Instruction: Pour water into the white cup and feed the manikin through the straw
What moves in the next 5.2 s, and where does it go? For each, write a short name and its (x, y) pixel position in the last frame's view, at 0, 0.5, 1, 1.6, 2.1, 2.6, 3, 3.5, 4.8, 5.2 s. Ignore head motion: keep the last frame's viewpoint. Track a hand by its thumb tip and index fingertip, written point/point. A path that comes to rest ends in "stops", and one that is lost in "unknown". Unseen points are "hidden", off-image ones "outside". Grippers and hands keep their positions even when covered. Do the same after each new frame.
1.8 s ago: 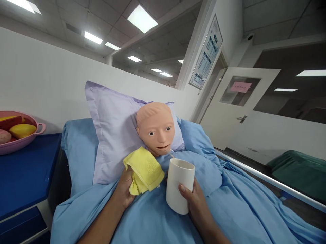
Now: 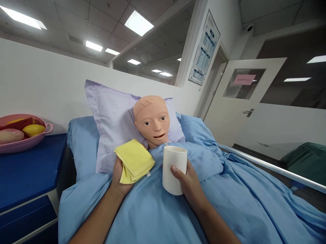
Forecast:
white cup with straw: (175, 170) (175, 170) (175, 170) (174, 170) (173, 169) (174, 169) (174, 170) (186, 167) stops
yellow cloth: (134, 161) (137, 162) (140, 161) (140, 160) (139, 160) (139, 160) (138, 162) (172, 134) (162, 150) (176, 138)
left hand: (124, 149)/(136, 143) (127, 151)/(136, 148) (141, 162)/(141, 151) (140, 157)/(142, 151) (139, 156)/(140, 150) (139, 156)/(140, 151) (141, 158)/(138, 153) (167, 138)/(176, 127) (165, 157)/(173, 153) (175, 142)/(185, 138)
right hand: (170, 165)/(170, 157) (170, 164)/(170, 156) (170, 165)/(171, 156) (170, 165)/(171, 157) (167, 167)/(169, 156) (169, 165)/(170, 155) (172, 165)/(171, 155) (188, 158)/(184, 152) (183, 158)/(181, 153) (184, 158)/(182, 150)

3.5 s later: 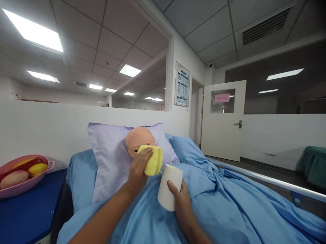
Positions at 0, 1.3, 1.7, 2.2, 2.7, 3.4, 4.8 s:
yellow cloth: (152, 159) (151, 174) (157, 162) (150, 166) (149, 169) (151, 166) (149, 174)
left hand: (149, 163)/(153, 153) (153, 180)/(160, 176) (156, 165)/(164, 161) (159, 175)/(163, 170) (152, 176)/(160, 170) (159, 172)/(161, 167) (154, 181)/(159, 178)

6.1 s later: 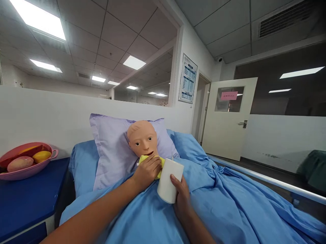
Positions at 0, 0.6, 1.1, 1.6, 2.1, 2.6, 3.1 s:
yellow cloth: (152, 163) (156, 159) (152, 163) (156, 151) (141, 171) (33, 190) outside
left hand: (161, 168)/(163, 165) (152, 161)/(158, 156) (157, 171)/(162, 166) (159, 156)/(164, 151) (141, 172)/(149, 170) (27, 183)/(36, 179) outside

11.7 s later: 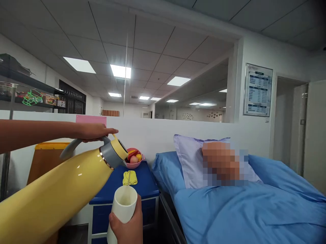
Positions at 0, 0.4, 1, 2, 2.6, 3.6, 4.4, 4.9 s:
white cup with straw: (124, 213) (122, 216) (123, 218) (116, 229) (116, 232) (118, 237) stops
yellow thermos jug: hidden (63, 187) (58, 186) (83, 186) (91, 187) (88, 187) (86, 189) (90, 188)
right hand: (113, 212)/(128, 193) (111, 215)/(124, 193) (112, 220)/(122, 197) (106, 235)/(120, 204) (106, 238)/(120, 209) (107, 238)/(123, 207) (104, 240)/(120, 208) (107, 240)/(121, 209)

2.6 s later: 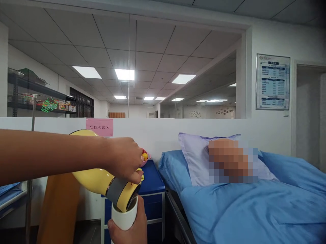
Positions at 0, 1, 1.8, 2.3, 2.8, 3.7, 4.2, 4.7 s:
white cup with straw: (124, 218) (125, 222) (123, 222) (125, 222) (126, 221) (126, 222) (127, 222) (129, 221)
left hand: (143, 176)/(125, 168) (139, 167)/(121, 167) (138, 169)/(118, 168) (139, 171)/(120, 169) (141, 171)/(122, 168) (141, 171)/(124, 167) (146, 171)/(126, 168) (150, 172)/(130, 167)
right hand: (115, 222)/(127, 199) (116, 222)/(129, 197) (114, 223)/(126, 198) (116, 222)/(127, 199) (115, 222)/(128, 197) (117, 221)/(129, 197) (117, 220)/(130, 197) (119, 216)/(134, 196)

